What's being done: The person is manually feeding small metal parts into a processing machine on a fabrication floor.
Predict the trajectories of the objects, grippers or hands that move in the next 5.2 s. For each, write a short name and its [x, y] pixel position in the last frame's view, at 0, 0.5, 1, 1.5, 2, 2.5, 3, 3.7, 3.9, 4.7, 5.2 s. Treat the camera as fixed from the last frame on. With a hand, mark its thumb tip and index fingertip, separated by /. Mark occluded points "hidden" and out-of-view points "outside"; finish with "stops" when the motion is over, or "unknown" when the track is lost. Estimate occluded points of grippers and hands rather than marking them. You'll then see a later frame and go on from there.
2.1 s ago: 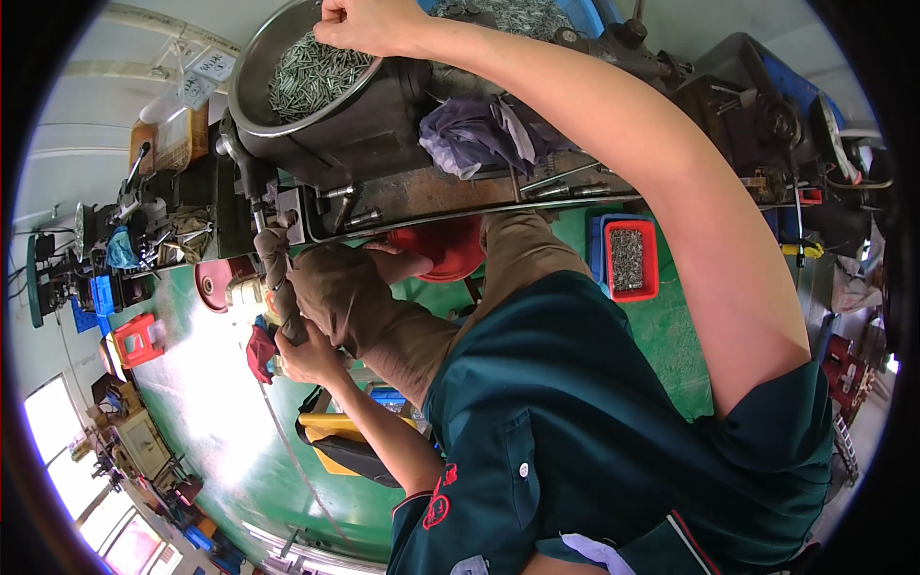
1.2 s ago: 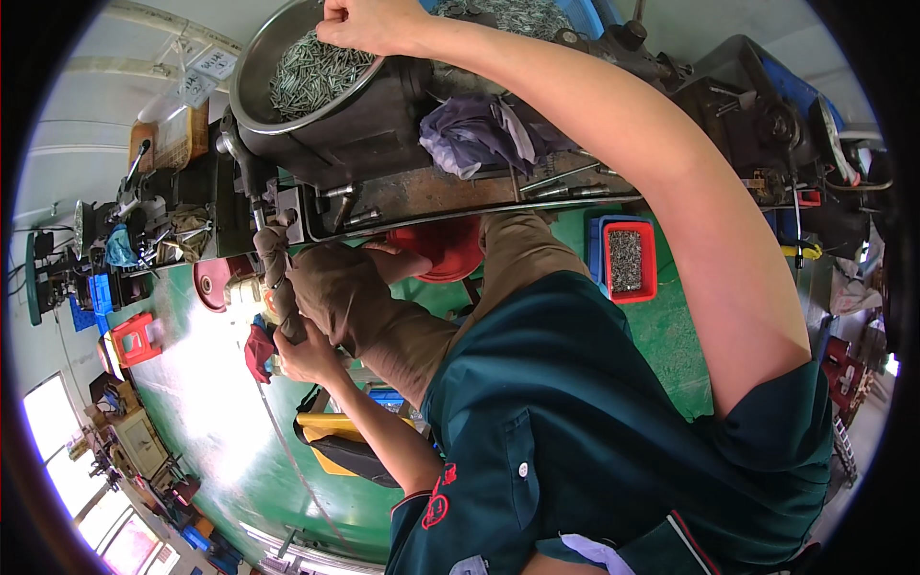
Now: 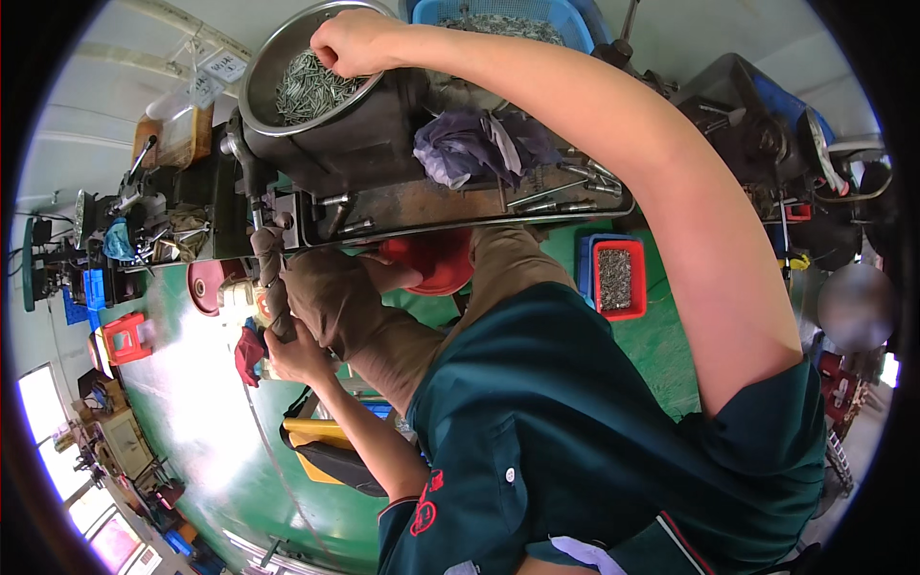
cloth-wrapped machine lever: [267, 252] [271, 246] [276, 246] [276, 244] [276, 247] [278, 244] [278, 244] [278, 252] [273, 254] [270, 253] [243, 260]
left hand: [292, 318]/[278, 328] [295, 317]/[279, 323] [300, 320]/[281, 324] [302, 315]/[287, 320] [303, 315]/[287, 320] [305, 315]/[290, 320] [305, 313]/[290, 319] [303, 323]/[284, 325] [300, 322]/[286, 328] [291, 321]/[278, 330] [251, 327]/[239, 328]
right hand: [340, 64]/[330, 63] [334, 39]/[329, 37] [430, 15]/[431, 14] [445, 45]/[437, 39] [459, 60]/[453, 53] [462, 68]/[458, 61] [460, 72]/[460, 68] [446, 86]/[450, 79] [444, 88]/[444, 79] [438, 86]/[438, 77] [463, 38]/[470, 34]

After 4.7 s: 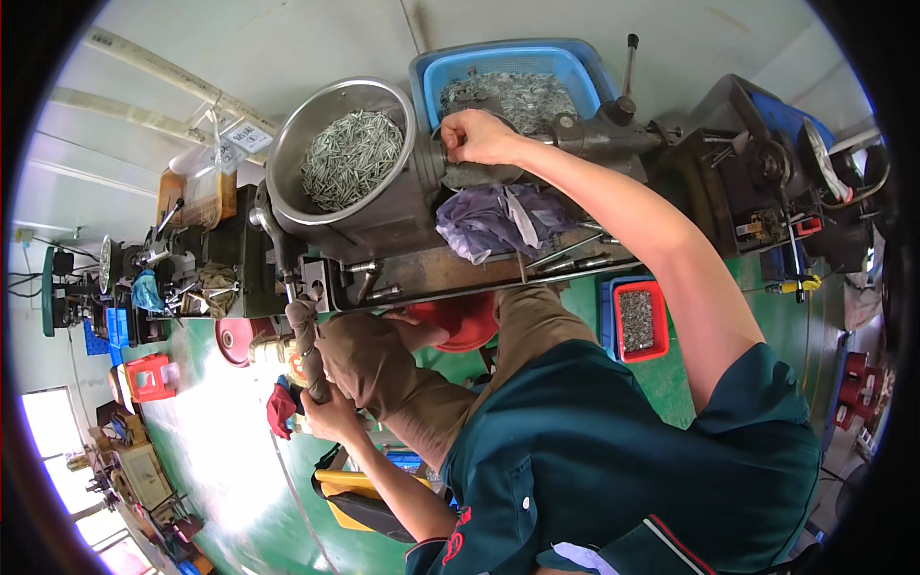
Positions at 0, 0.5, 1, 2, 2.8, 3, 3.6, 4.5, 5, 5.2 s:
cloth-wrapped machine lever: [302, 319] [275, 323] [272, 321] [273, 323] [273, 324] [272, 322] [277, 323] [305, 318] stops
metal feed lever with black knob: [630, 66] [630, 66] [658, 105] [664, 127] [660, 126] [662, 127] [607, 61] stops
left hand: [325, 384]/[312, 391] [285, 386]/[273, 387] [287, 385]/[275, 387] [286, 385]/[274, 387] [284, 386]/[273, 385] [285, 386]/[274, 386] [294, 388]/[281, 389] [335, 383]/[325, 393] stops
right hand: [454, 158]/[453, 149] [473, 107]/[480, 101] [655, 98]/[669, 101] [676, 135]/[702, 156] [673, 136]/[699, 156] [673, 137]/[696, 155] [474, 130]/[473, 128] [456, 158]/[450, 152] [464, 121]/[474, 112] [458, 149]/[466, 139]

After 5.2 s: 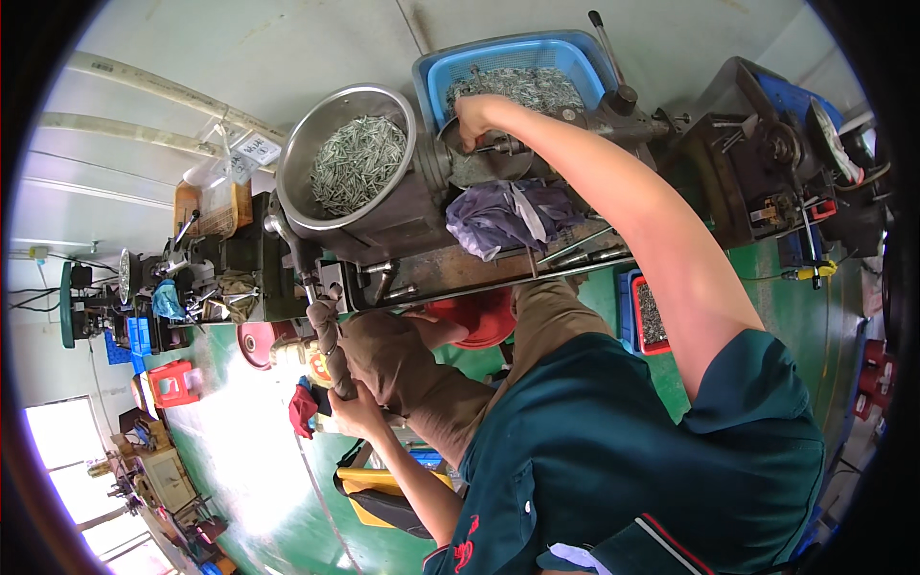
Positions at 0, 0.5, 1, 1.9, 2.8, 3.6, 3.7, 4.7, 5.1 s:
small metal pin: hidden hidden hidden [511, 150] [527, 196] [541, 207] [540, 207] [605, 180] [578, 180]
right hand: [465, 147]/[473, 137] [468, 161]/[474, 142] [468, 163]/[467, 140] [525, 157]/[531, 154] [537, 199]/[540, 193] [546, 212]/[550, 205] [546, 206]/[545, 202] [616, 178]/[600, 179] [579, 201]/[583, 174]

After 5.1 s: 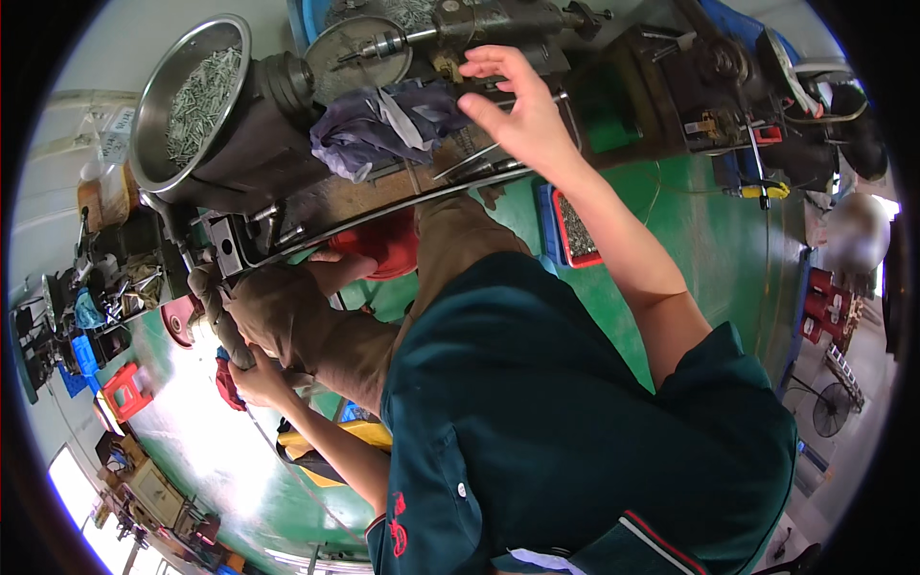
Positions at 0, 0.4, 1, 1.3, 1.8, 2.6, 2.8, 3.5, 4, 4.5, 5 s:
small metal pin: [463, 74] [435, 78] [392, 88] [383, 93] [380, 109] [389, 112] [390, 114] [391, 139] [395, 140] [396, 138] outside
right hand: [464, 98]/[468, 66] [358, 140]/[349, 97] [400, 90]/[390, 81] [389, 97]/[384, 90] [388, 114]/[383, 107] [397, 114]/[396, 107] [397, 118]/[400, 111] [398, 140]/[397, 132] [399, 144]/[400, 136] [399, 144]/[401, 136] outside

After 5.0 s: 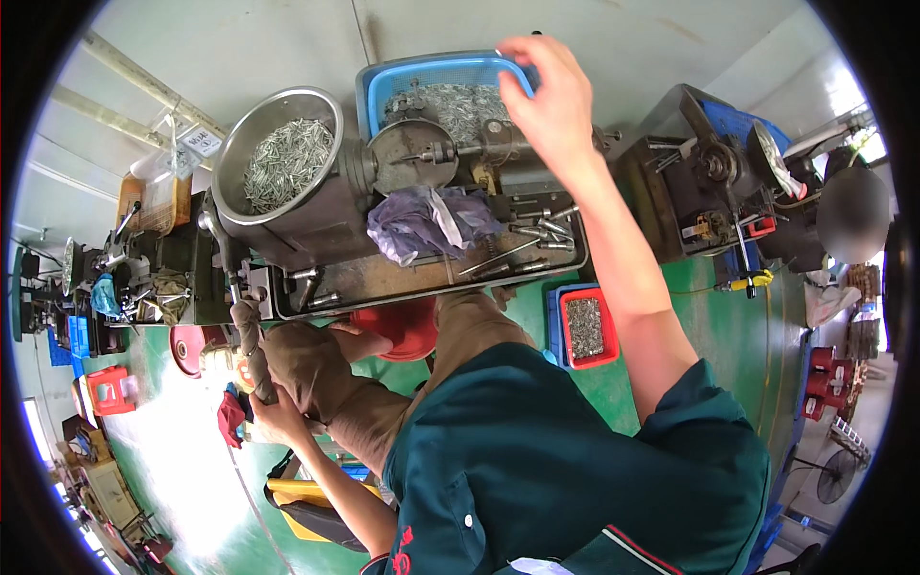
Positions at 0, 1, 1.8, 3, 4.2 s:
left hand: [274, 384]/[259, 391] [261, 373]/[245, 383] [279, 379]/[266, 385] [282, 380]/[270, 388] [276, 409]/[257, 409]
right hand: [514, 72]/[516, 64] [517, 274]/[528, 253] [413, 210]/[414, 196] [419, 208]/[419, 189] [482, 246]/[476, 203]

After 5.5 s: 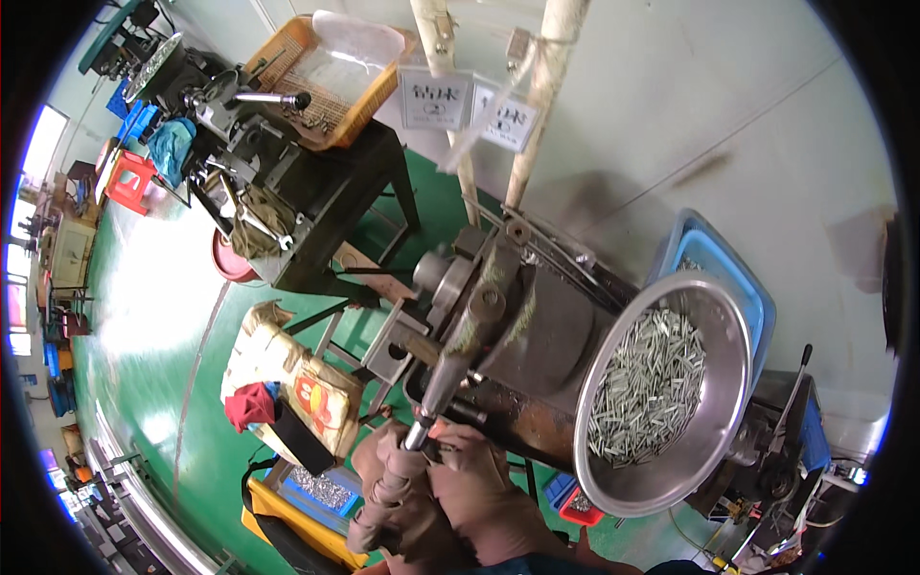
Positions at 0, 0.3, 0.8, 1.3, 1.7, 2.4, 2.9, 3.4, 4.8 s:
cloth-wrapped machine lever: [407, 463] [407, 463] [407, 463] [407, 463] [407, 463] [407, 463] [407, 463] [407, 463] [378, 391]
left hand: [392, 453]/[389, 454] [420, 499]/[416, 497] [376, 464]/[376, 464] [311, 468]/[300, 464] unknown
right hand: [592, 477]/[570, 488] [578, 494]/[566, 505] [586, 511]/[584, 495] [666, 341]/[698, 312] [672, 325]/[685, 312] [647, 337]/[659, 319] [642, 342]/[646, 330] [660, 341]/[663, 327] [671, 334]/[676, 317]

